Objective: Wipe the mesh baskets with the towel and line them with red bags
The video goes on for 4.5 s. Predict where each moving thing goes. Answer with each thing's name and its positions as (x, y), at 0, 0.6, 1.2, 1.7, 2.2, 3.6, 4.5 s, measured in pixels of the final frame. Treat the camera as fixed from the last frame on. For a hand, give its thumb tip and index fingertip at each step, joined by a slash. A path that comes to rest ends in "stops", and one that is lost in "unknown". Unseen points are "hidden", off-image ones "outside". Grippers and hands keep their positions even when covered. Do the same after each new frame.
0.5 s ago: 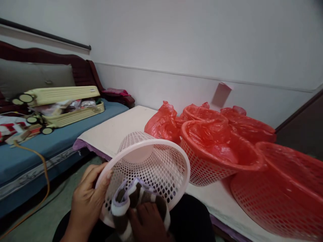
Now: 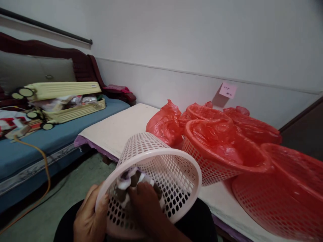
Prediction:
pale pink mesh basket: (149, 180) (150, 181) (153, 175) (155, 184) (155, 183) (162, 186) (152, 176)
brown and white striped towel: (135, 187) (133, 204) (129, 200) (153, 177) hidden (157, 185) (130, 201)
left hand: (106, 194)/(108, 184) (108, 187)/(112, 179) (110, 182)/(113, 176) (118, 196)/(121, 183) (114, 183)/(119, 174) (124, 197)/(128, 183) (110, 191)/(110, 184)
right hand: (132, 194)/(129, 189) (130, 218)/(128, 210) (125, 215)/(122, 204) (146, 176)/(144, 172) unknown

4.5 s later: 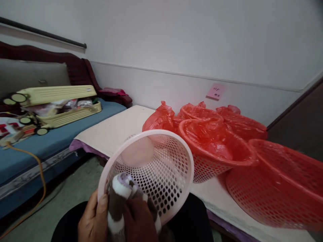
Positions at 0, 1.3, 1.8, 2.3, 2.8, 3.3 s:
pale pink mesh basket: (147, 175) (152, 193) (160, 192) (166, 193) (163, 182) (156, 185)
brown and white striped towel: (126, 200) (127, 216) (125, 203) (134, 206) (142, 209) (124, 208)
left hand: (106, 191)/(106, 184) (112, 177)/(114, 172) (110, 194)/(115, 189) (129, 205)/(132, 194) (121, 177)/(124, 171) (111, 195)/(112, 189)
right hand: (121, 210)/(119, 209) (121, 231)/(120, 230) (120, 219)/(120, 198) unknown

